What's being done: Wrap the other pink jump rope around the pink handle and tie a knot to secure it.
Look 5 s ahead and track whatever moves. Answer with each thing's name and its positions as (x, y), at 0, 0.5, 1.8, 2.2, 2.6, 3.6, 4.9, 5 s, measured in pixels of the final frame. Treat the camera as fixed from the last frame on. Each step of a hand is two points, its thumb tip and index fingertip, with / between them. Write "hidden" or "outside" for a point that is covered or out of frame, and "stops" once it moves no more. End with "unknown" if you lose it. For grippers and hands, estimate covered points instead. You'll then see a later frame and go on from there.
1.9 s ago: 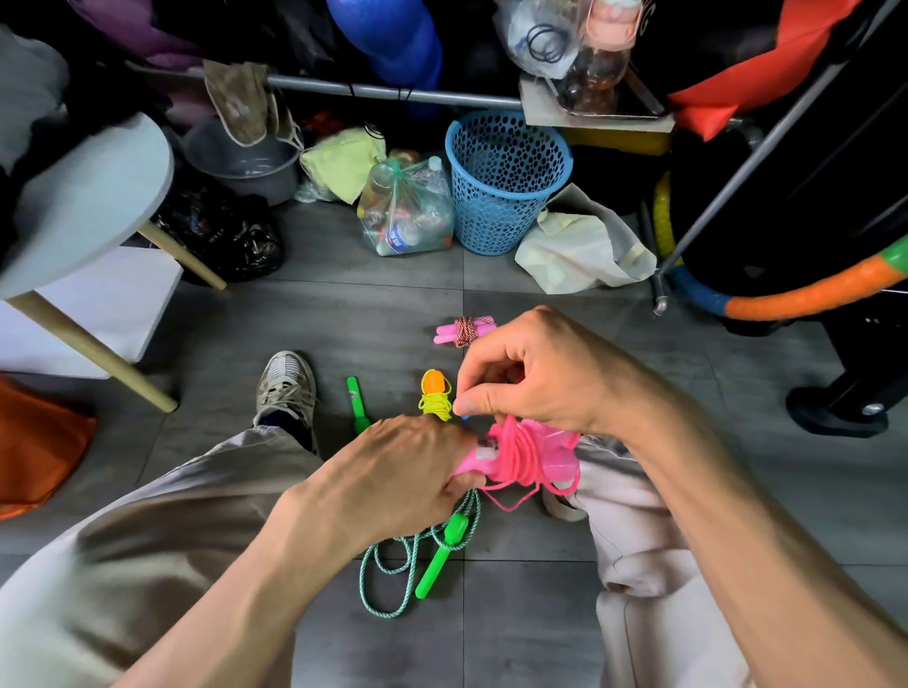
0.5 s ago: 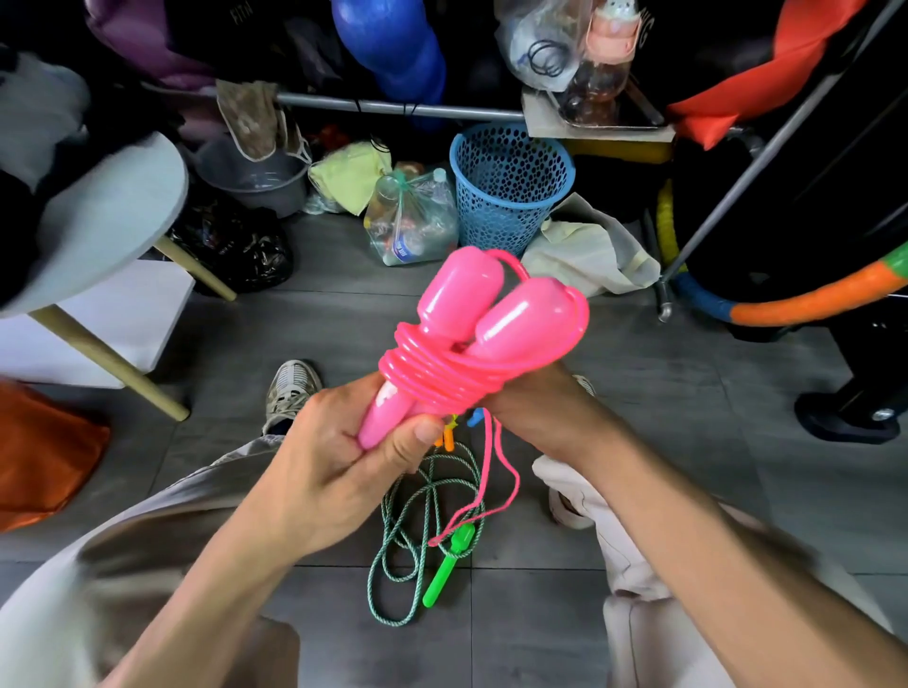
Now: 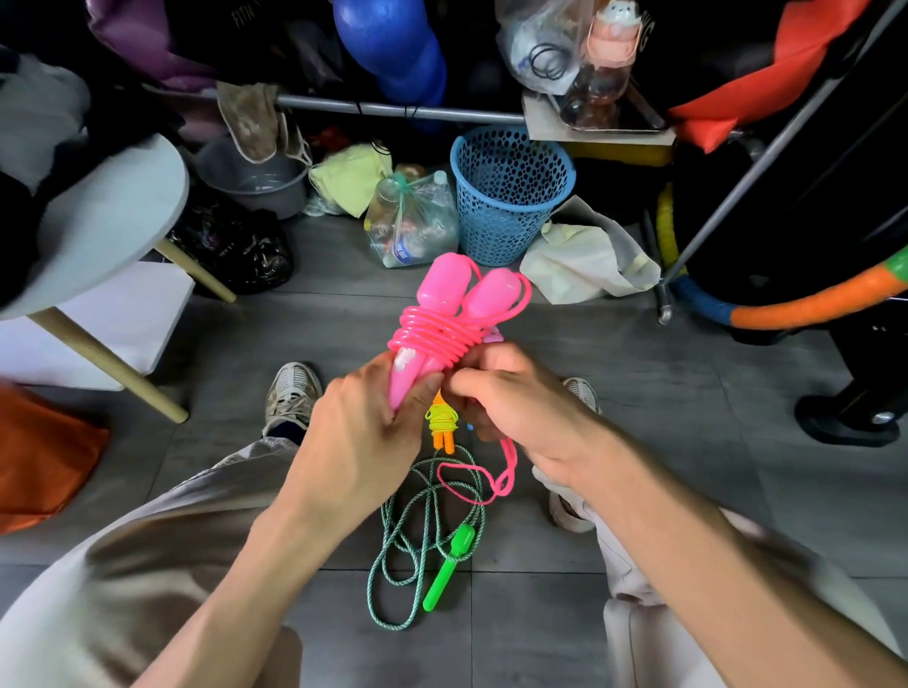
pink jump rope with pink cord: (437, 335) (465, 352) (501, 380) (515, 402) (475, 351) (506, 416) (408, 308) (403, 317)
left hand: (434, 362)/(411, 398) (453, 406)/(431, 401) (460, 419)/(487, 472) (468, 446)/(492, 492) (457, 404)/(453, 437) (474, 427)/(461, 414) (398, 348)/(382, 355) (390, 350)/(372, 354)
right hand: (446, 388)/(447, 395) (443, 333)/(458, 375) (468, 394)/(448, 375) (483, 364)/(451, 369) (468, 378)/(487, 378) (477, 400)/(482, 390) (438, 389)/(437, 412) (440, 412)/(456, 433)

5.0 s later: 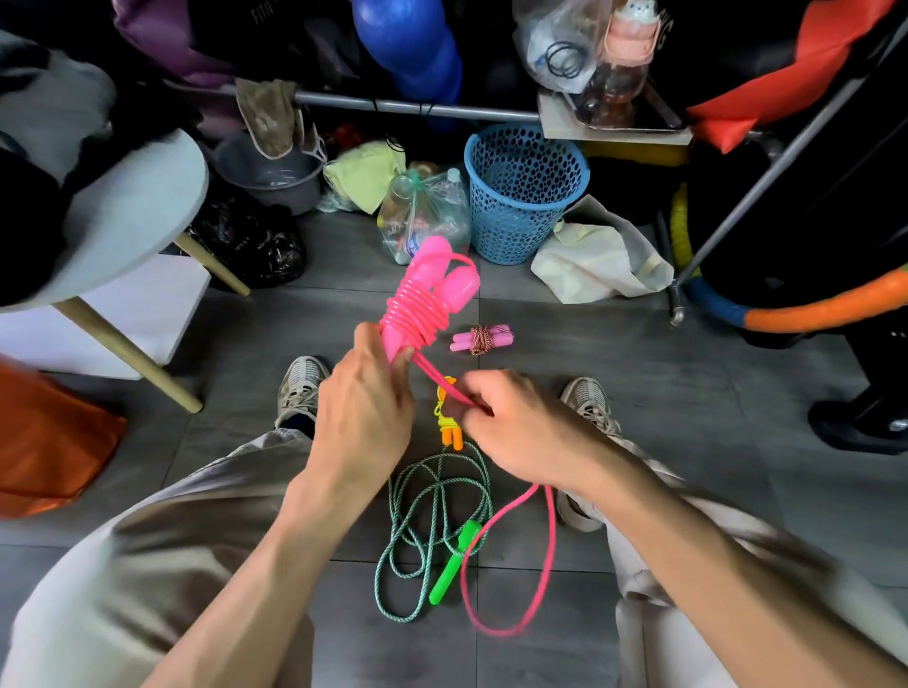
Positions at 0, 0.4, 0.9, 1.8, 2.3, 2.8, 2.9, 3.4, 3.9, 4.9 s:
pink jump rope with pink cord: (417, 312) (473, 358) (490, 372) (494, 349) (515, 400) (549, 433) (550, 436) (478, 338) (432, 311) (473, 339)
left hand: (404, 344)/(386, 348) (435, 404)/(435, 389) (465, 397)/(447, 400) (475, 382)/(453, 390) (488, 421)/(472, 410) (503, 451)/(488, 435) (507, 456)/(497, 440) (460, 373)/(445, 385) (400, 373)/(393, 365) (458, 390)/(469, 408)
right hand: (452, 406)/(467, 427) (495, 372)/(492, 382) (507, 364)/(511, 359) (529, 357)/(543, 357) (496, 363)/(506, 362) (497, 394)/(507, 381) (520, 398)/(520, 392) (479, 374)/(481, 367) (498, 379)/(469, 365) (520, 330)/(520, 346)

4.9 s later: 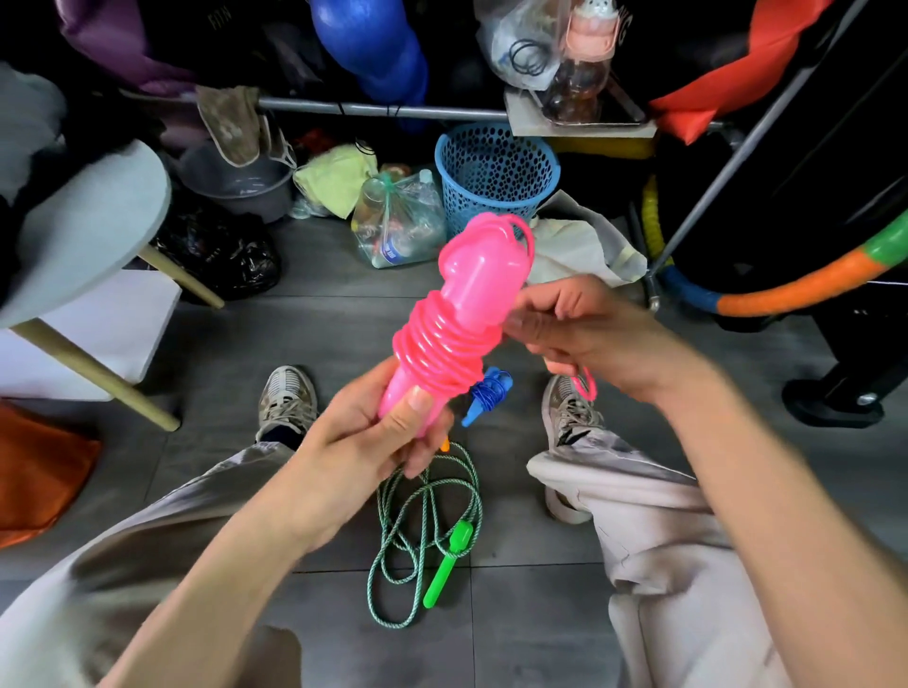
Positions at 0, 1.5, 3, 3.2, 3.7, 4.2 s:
pink jump rope with pink cord: (445, 340) (449, 397) outside outside outside outside
left hand: (432, 393)/(444, 411) (438, 469)/(411, 479) (436, 668)/(440, 648) (435, 659)/(436, 644) (429, 650)/(433, 657) (426, 634)/(437, 609)
right hand: (492, 329)/(493, 345) (467, 332)/(459, 340) (457, 585)/(470, 607) (474, 579)/(479, 596) (459, 601)/(460, 602) (468, 597)/(454, 590)

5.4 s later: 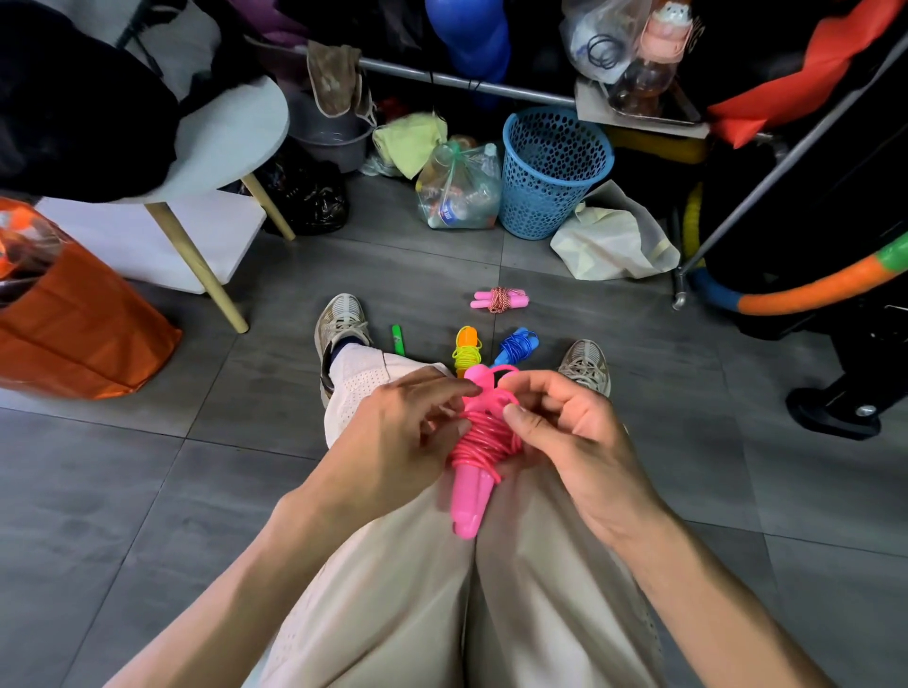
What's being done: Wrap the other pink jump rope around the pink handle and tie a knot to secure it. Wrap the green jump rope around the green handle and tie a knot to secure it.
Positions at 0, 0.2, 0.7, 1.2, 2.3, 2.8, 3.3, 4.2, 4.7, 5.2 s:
pink jump rope with pink cord: (482, 443) (486, 447) (487, 449) (486, 451) (479, 452) (498, 440) (477, 371) (470, 342) (483, 343) (536, 363)
left hand: (463, 423)/(483, 407) (465, 428)/(491, 421) (463, 435)/(472, 425) (470, 423)/(475, 423) (475, 438)/(484, 420) (498, 418)/(495, 387) (501, 402)/(498, 358) (508, 377)/(453, 276) (479, 346)/(477, 298) (476, 321)/(482, 306)
right hand: (500, 410)/(496, 390) (510, 404)/(502, 386) (504, 412)/(493, 398) (491, 415)/(485, 404) (501, 421)/(492, 404) (527, 367)/(526, 379) (518, 336)/(518, 350) (511, 373)/(496, 345) (484, 340)/(475, 335) (531, 353)/(532, 361)

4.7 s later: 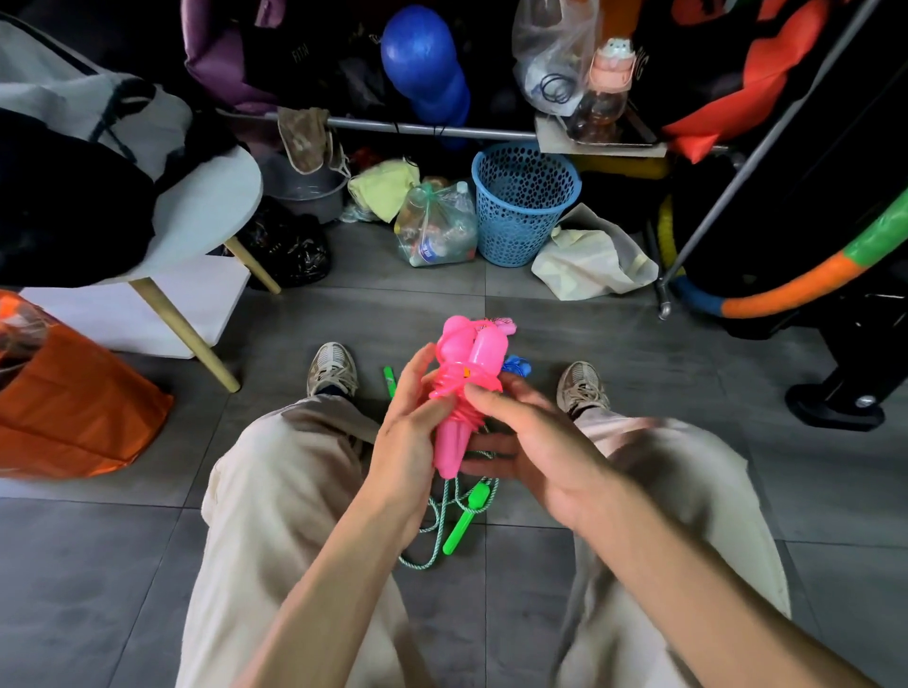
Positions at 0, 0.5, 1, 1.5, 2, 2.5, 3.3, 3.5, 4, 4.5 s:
pink jump rope with pink cord: (463, 390) (527, 394) (534, 375) stops
green jump rope: (468, 514) (468, 514) (468, 514) (468, 504) (459, 513) (505, 339) (422, 287) (420, 287) (444, 306) (451, 315)
left hand: (459, 394)/(452, 345) (458, 362)/(464, 346) (461, 396)/(467, 377) (456, 414)/(464, 400) (472, 413)/(473, 401) (499, 299)/(484, 312) (456, 266)/(459, 266) (463, 286)/(476, 279) (495, 290)/(499, 312) (494, 299)/(500, 319)
right hand: (461, 389)/(454, 382) (520, 384)/(522, 392) (494, 435)/(508, 431) (445, 532)/(451, 521) (444, 490)/(446, 492) (480, 335)/(493, 315) (474, 298)/(471, 317) (472, 292)/(469, 309) (544, 238)/(535, 250) (520, 249)/(521, 255)

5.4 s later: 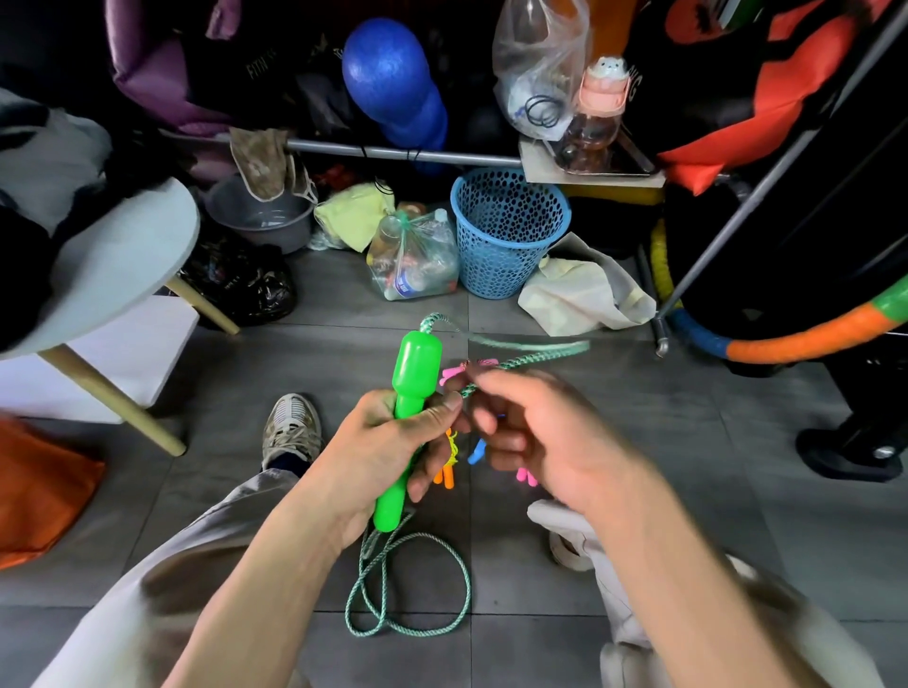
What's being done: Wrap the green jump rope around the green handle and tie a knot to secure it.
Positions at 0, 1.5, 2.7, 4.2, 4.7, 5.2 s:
left hand: (463, 399)/(466, 434) (455, 398)/(457, 441) (455, 411)/(457, 443) (460, 408)/(461, 441) (456, 403)/(454, 440) (451, 403)/(446, 438)
right hand: (474, 369)/(465, 395) (573, 313)/(545, 339) (482, 354)/(472, 376) (594, 319)/(576, 326) (597, 324)/(576, 328) (585, 324)/(569, 327)

